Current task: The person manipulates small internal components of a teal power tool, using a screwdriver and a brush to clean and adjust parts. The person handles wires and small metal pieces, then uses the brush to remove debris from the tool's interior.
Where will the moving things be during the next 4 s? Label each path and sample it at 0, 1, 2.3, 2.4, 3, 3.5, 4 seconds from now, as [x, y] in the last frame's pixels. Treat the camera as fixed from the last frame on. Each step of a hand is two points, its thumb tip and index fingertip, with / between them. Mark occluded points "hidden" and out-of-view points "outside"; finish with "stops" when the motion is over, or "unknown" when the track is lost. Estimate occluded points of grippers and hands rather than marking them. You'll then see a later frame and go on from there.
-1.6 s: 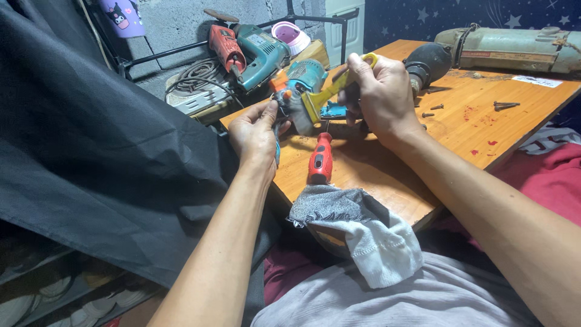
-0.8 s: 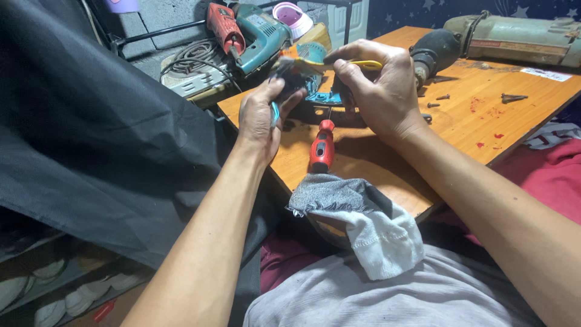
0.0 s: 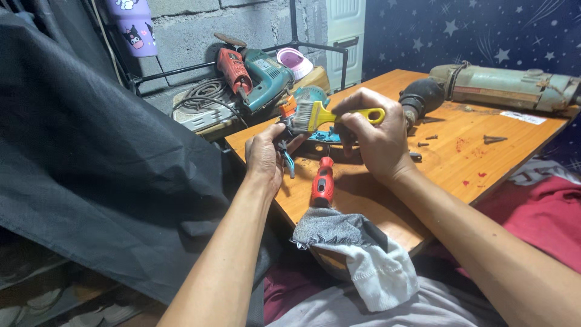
yellow-handled paintbrush: [332, 116] [308, 125] [314, 120] [308, 126] [309, 124] [309, 128] [329, 120]
right hand: [344, 112]/[335, 112] [309, 133]/[306, 120] [317, 127]/[319, 117] [313, 132]/[315, 124] [315, 131]/[312, 119] [315, 134]/[313, 128] [328, 127]/[325, 114]

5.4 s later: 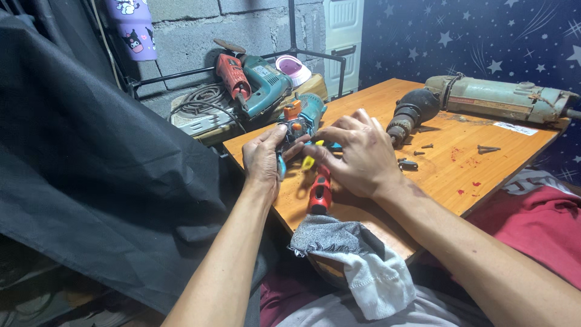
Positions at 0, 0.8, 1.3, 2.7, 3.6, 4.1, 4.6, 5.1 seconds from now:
red-handled screwdriver: [320, 188] [320, 188] [320, 188] [318, 184] [342, 173] [357, 155] [337, 146] [335, 150]
left hand: [281, 125]/[292, 126] [293, 134]/[298, 123] [291, 133]/[298, 124] [277, 125]/[293, 126] [270, 128]/[281, 114] [270, 129]/[274, 109] [270, 126]/[281, 119] [273, 124]/[277, 126]
right hand: [307, 151]/[318, 141] [310, 138]/[314, 133] [307, 133]/[317, 139] [301, 183]/[314, 169] [338, 163]/[351, 184] [353, 149]/[369, 167] [332, 141]/[346, 165] [333, 147]/[345, 169]

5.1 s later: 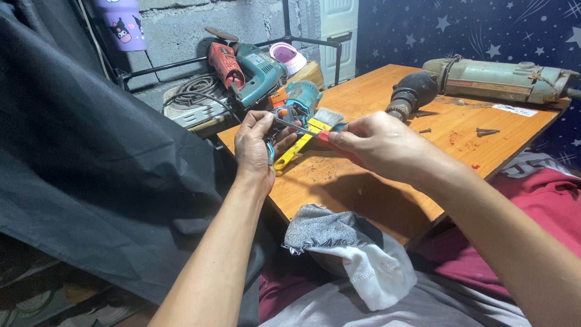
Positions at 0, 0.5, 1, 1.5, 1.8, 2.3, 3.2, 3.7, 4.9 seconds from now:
left hand: [267, 115]/[271, 116] [268, 116]/[268, 114] [269, 117]/[273, 111] [269, 117]/[273, 109] [269, 116]/[273, 107] [272, 117]/[275, 107] [270, 114]/[277, 113] [274, 118]/[280, 114] [282, 120]/[285, 114]
right hand: [329, 136]/[342, 159] [328, 138]/[340, 148] [327, 135]/[336, 145] [338, 132]/[342, 156] [352, 129]/[340, 147] [327, 137]/[332, 156] [325, 149]/[324, 130] [330, 141]/[336, 135] [332, 146]/[333, 138]

